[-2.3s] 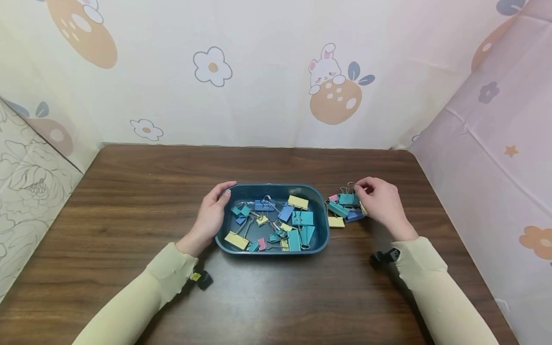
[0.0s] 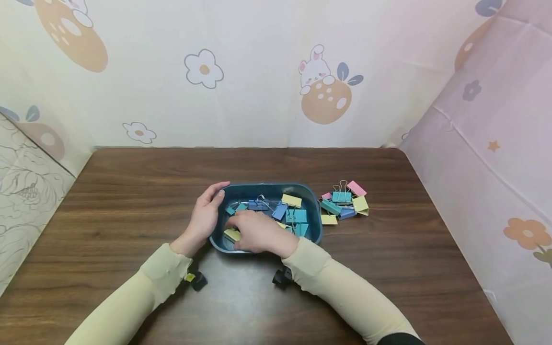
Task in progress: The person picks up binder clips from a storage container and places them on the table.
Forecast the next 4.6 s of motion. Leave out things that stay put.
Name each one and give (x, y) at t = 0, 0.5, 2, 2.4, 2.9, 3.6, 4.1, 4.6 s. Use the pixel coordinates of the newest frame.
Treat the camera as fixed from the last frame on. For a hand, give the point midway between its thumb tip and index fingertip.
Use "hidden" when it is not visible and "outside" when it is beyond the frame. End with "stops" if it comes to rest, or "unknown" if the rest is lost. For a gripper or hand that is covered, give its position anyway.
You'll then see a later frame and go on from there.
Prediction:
large yellow binder clip: (232, 234) (233, 232) (336, 214) (339, 219) (346, 234) stops
right hand: (236, 239) (237, 235) (345, 213) (349, 218) (346, 211) (283, 221) (254, 242) (253, 246)

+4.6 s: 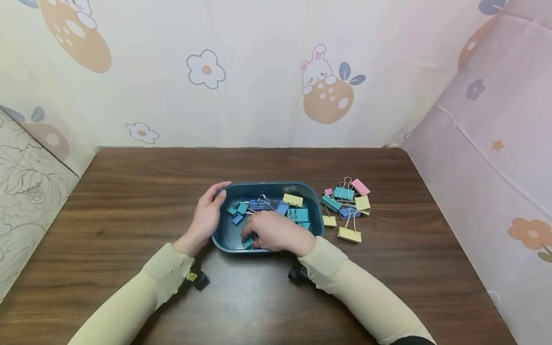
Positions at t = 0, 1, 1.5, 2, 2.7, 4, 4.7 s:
small teal binder clip: (248, 243) (282, 220) (334, 211) (346, 225) (340, 227) stops
right hand: (255, 245) (291, 223) (344, 215) (358, 228) (353, 223) (263, 242) (259, 242)

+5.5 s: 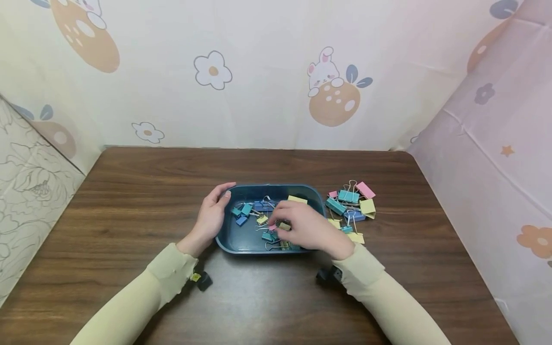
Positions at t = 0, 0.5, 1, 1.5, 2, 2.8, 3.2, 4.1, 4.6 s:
small pink binder clip: (273, 227) (327, 214) (349, 223) (346, 223) hidden hidden (346, 222) stops
right hand: (281, 231) (336, 218) (360, 227) (356, 226) (325, 209) (257, 212) (252, 213) (248, 214) (260, 207)

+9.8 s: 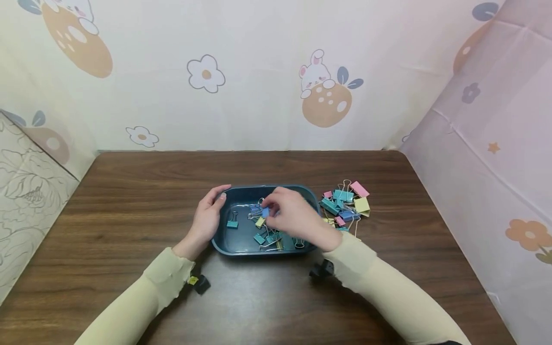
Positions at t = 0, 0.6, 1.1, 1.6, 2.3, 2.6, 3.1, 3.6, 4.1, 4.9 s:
small blue binder clip: (266, 212) (330, 195) (349, 200) (347, 200) (349, 201) (349, 201) (349, 201) (349, 201) (349, 201) hidden
small teal binder clip: (232, 224) (232, 224) (232, 224) (232, 224) (232, 224) (232, 224) (232, 225) (234, 228) (242, 217) (325, 189)
right hand: (273, 216) (340, 198) (358, 203) (353, 197) (280, 204) (251, 216) (235, 227) (240, 230) (246, 220) (333, 190)

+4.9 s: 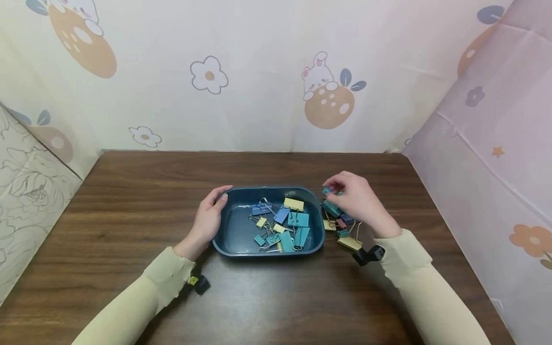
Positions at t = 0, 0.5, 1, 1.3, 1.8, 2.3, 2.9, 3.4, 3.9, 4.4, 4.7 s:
small teal binder clip: (327, 191) (347, 198) (348, 206) stops
left hand: (236, 190) (236, 190) (236, 191) (236, 190) (240, 190) (238, 186) (240, 187) (255, 199) (264, 206) (264, 209) (266, 210)
right hand: (335, 192) (357, 200) (356, 207) (359, 199) (317, 188) (304, 185) stops

